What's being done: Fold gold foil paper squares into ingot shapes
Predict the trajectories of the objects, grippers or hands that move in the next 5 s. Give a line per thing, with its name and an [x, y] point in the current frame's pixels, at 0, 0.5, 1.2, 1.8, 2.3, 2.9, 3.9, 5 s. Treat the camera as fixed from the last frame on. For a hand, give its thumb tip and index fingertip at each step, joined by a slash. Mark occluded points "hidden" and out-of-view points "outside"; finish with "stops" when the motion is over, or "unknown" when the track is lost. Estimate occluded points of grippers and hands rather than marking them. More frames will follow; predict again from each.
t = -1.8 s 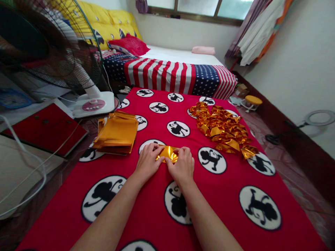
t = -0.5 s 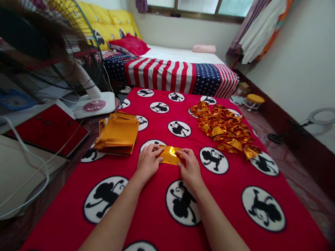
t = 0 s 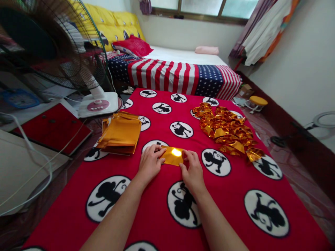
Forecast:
gold foil paper sheet: [173, 155] [173, 155] [174, 155] [172, 156] [169, 147] [170, 148] [170, 151] [174, 151]
left hand: [163, 158]/[167, 150] [168, 161]/[167, 150] [165, 159]/[166, 150] [162, 160]/[167, 148] [164, 147]/[155, 135] [165, 142]/[165, 142] [162, 144]/[162, 145] [162, 145]/[163, 147]
right hand: [183, 164]/[182, 151] [184, 163]/[183, 158] [154, 176]/[172, 152] [185, 161]/[191, 150] [177, 148]/[182, 140] [181, 142]/[180, 146] [182, 145]/[179, 147] [158, 145]/[167, 131]

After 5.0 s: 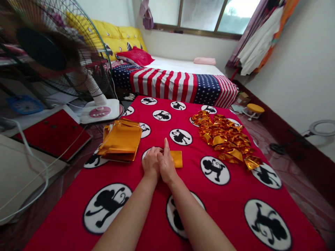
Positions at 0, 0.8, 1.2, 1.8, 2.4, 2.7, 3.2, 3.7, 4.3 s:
gold foil paper sheet: [173, 158] [163, 156] [163, 155] [168, 158] [171, 159] [170, 158] [172, 157] stops
left hand: [161, 152]/[163, 154] [187, 158]/[186, 146] [187, 165]/[182, 148] [156, 154]/[154, 143] [175, 168]/[170, 152] [157, 159]/[164, 151] [157, 162]/[166, 152] [168, 164]/[168, 154] [172, 168]/[165, 145]
right hand: [158, 152]/[167, 139] [175, 167]/[173, 152] [175, 167]/[174, 152] [173, 166]/[175, 151] [174, 166]/[175, 152] [179, 168]/[177, 152] [182, 163]/[178, 157] [184, 165]/[181, 152] [179, 166]/[182, 150]

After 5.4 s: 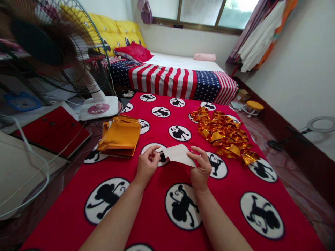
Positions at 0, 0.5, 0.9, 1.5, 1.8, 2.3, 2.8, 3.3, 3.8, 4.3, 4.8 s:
gold foil paper sheet: [178, 154] [174, 156] [169, 157] stops
left hand: [158, 154]/[160, 148] [161, 161]/[164, 144] [163, 161]/[168, 156] [167, 165]/[170, 163] [164, 158]/[164, 165] [163, 161]/[159, 164] [161, 158]/[159, 163] [162, 161]/[158, 165] [160, 158]/[158, 164] stops
right hand: [189, 157]/[188, 154] [188, 162]/[181, 157] [184, 167]/[174, 164] [179, 164]/[176, 165] [178, 160]/[177, 162] [181, 160]/[180, 163] [180, 161]/[181, 164] [180, 159]/[181, 164] [181, 162]/[182, 167] [180, 163]/[182, 167] [178, 163]/[180, 165]

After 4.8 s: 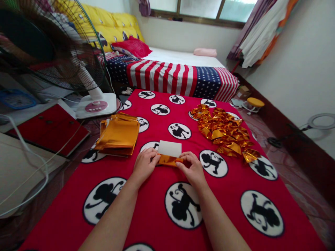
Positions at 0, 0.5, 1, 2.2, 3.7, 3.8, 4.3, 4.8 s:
left hand: [159, 155]/[158, 163] [162, 162]/[161, 165] [161, 159]/[157, 165] [161, 157]/[158, 163] [163, 162]/[163, 157] [162, 162]/[162, 157] [167, 161]/[162, 157] [160, 160]/[162, 157]
right hand: [178, 162]/[180, 164] [178, 166]/[179, 171] [179, 161]/[183, 169] [180, 159]/[183, 167] [171, 162]/[178, 160] [175, 163]/[178, 160] [181, 165]/[178, 161] [165, 165]/[167, 151]

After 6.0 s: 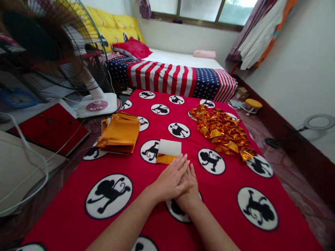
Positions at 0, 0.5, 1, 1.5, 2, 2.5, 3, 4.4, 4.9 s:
gold foil paper sheet: [169, 151] [170, 151] [169, 152] [170, 152] [170, 154] [171, 155] [167, 168] [171, 153] [171, 154]
left hand: [195, 185]/[193, 161] [178, 174]/[176, 155] [164, 165]/[160, 149] [165, 169]/[161, 148] [161, 166]/[163, 162] [164, 164]/[162, 150] [163, 161]/[157, 141] [169, 153]/[168, 139] [170, 153]/[171, 144]
right hand: [173, 177]/[172, 161] [172, 177]/[177, 158] [167, 177]/[177, 159] [174, 168]/[181, 153] [178, 168]/[177, 168] [183, 167]/[183, 166] [176, 157]/[180, 149] [175, 155]/[175, 146] [176, 154]/[175, 148]

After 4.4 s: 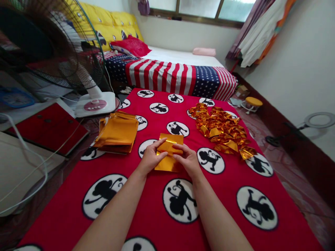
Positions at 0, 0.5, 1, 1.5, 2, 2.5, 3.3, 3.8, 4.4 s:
left hand: [168, 153]/[166, 139] [169, 153]/[169, 144] [169, 150]/[169, 150] [169, 151]/[168, 151] [170, 151]/[167, 142] stops

